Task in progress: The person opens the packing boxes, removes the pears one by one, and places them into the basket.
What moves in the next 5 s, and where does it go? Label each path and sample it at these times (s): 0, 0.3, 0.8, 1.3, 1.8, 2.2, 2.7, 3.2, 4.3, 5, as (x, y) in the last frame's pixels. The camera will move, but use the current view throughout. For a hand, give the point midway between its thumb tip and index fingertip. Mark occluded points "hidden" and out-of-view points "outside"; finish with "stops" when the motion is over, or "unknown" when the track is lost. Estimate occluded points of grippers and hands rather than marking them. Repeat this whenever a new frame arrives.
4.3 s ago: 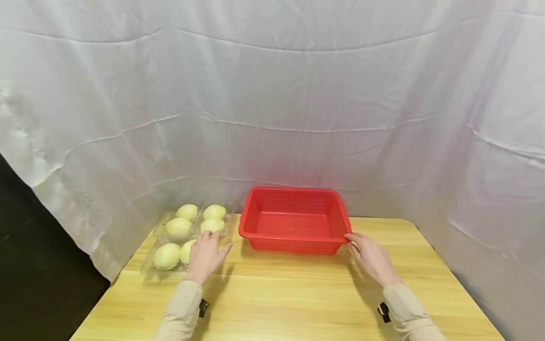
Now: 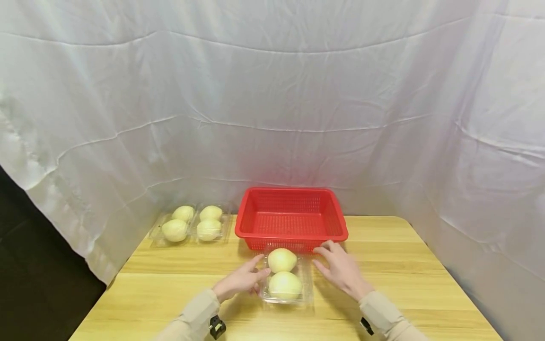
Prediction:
left hand: (268, 262) (272, 263) (271, 278) (272, 285) (271, 280) (270, 279) (273, 292) (273, 295) (270, 262) (273, 253)
right hand: (314, 257) (295, 274) (283, 283) (272, 287) stops

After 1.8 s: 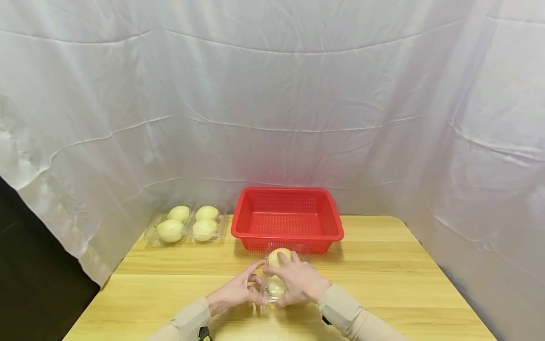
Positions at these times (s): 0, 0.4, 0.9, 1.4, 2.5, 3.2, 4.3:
left hand: (267, 280) (266, 279) (269, 292) (269, 295) (266, 262) (269, 253) (267, 253)

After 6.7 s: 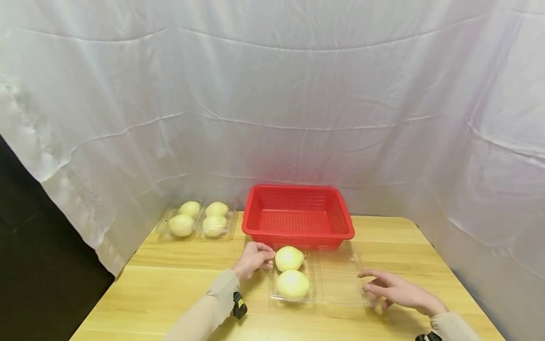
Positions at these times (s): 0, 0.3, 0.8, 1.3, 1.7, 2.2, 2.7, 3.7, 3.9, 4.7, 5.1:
pale yellow pear: (293, 285) (293, 285) (293, 285) (293, 285) (293, 285) (298, 282) (298, 281) (298, 276) (297, 269) (285, 250) (277, 243)
left hand: (276, 254) (277, 253) (278, 253) (277, 253) (288, 258) (305, 279) (307, 281) (304, 276) (304, 270) (288, 238) (280, 231)
right hand: (364, 281) (362, 274) (357, 260) (345, 242) (333, 235) (328, 236) stops

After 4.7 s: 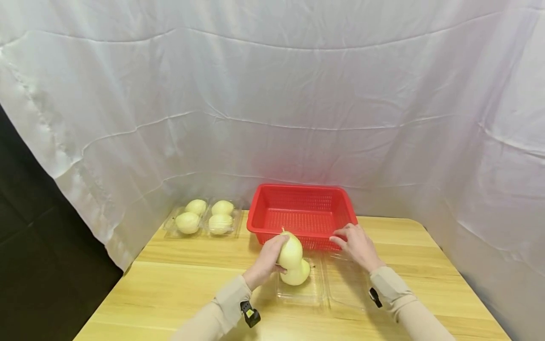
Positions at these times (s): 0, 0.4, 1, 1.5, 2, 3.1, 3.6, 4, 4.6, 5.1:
pale yellow pear: (290, 250) (282, 242) (262, 217) (260, 211) (272, 212) hidden hidden (270, 227) stops
left hand: (293, 238) (285, 230) (257, 200) (262, 195) (281, 212) (284, 224) (281, 222) (275, 222) (255, 216) (254, 219)

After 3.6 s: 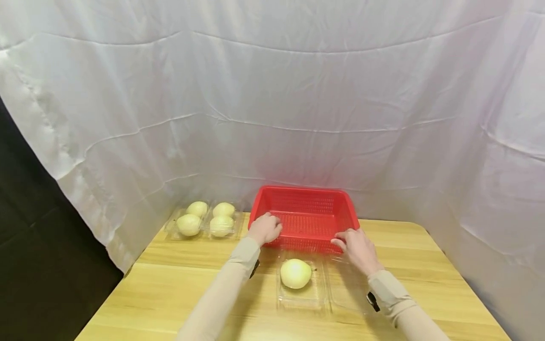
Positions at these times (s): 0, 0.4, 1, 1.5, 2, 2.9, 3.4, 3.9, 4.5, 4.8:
left hand: (283, 225) (276, 225) (257, 219) (256, 221) (255, 218) (256, 221) stops
right hand: (334, 240) (335, 240) (336, 239) (333, 245) (312, 264) (297, 274) (292, 276) (290, 277) (295, 267) (297, 264)

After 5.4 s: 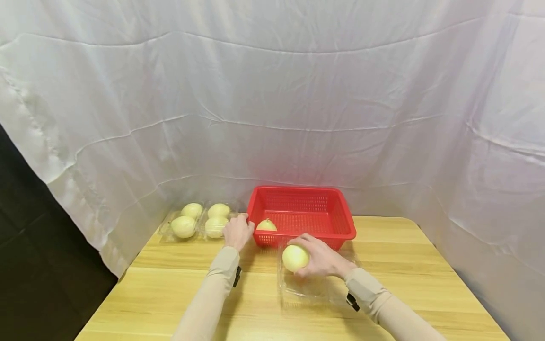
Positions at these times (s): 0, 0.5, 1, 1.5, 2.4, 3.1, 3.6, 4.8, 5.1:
pale yellow pear: (295, 258) (298, 251) (294, 241) (290, 225) (291, 219) (290, 223) (291, 227) stops
right hand: (293, 259) (294, 252) (292, 240) (288, 223) (288, 217) (286, 225) (288, 226) (290, 223) (293, 226)

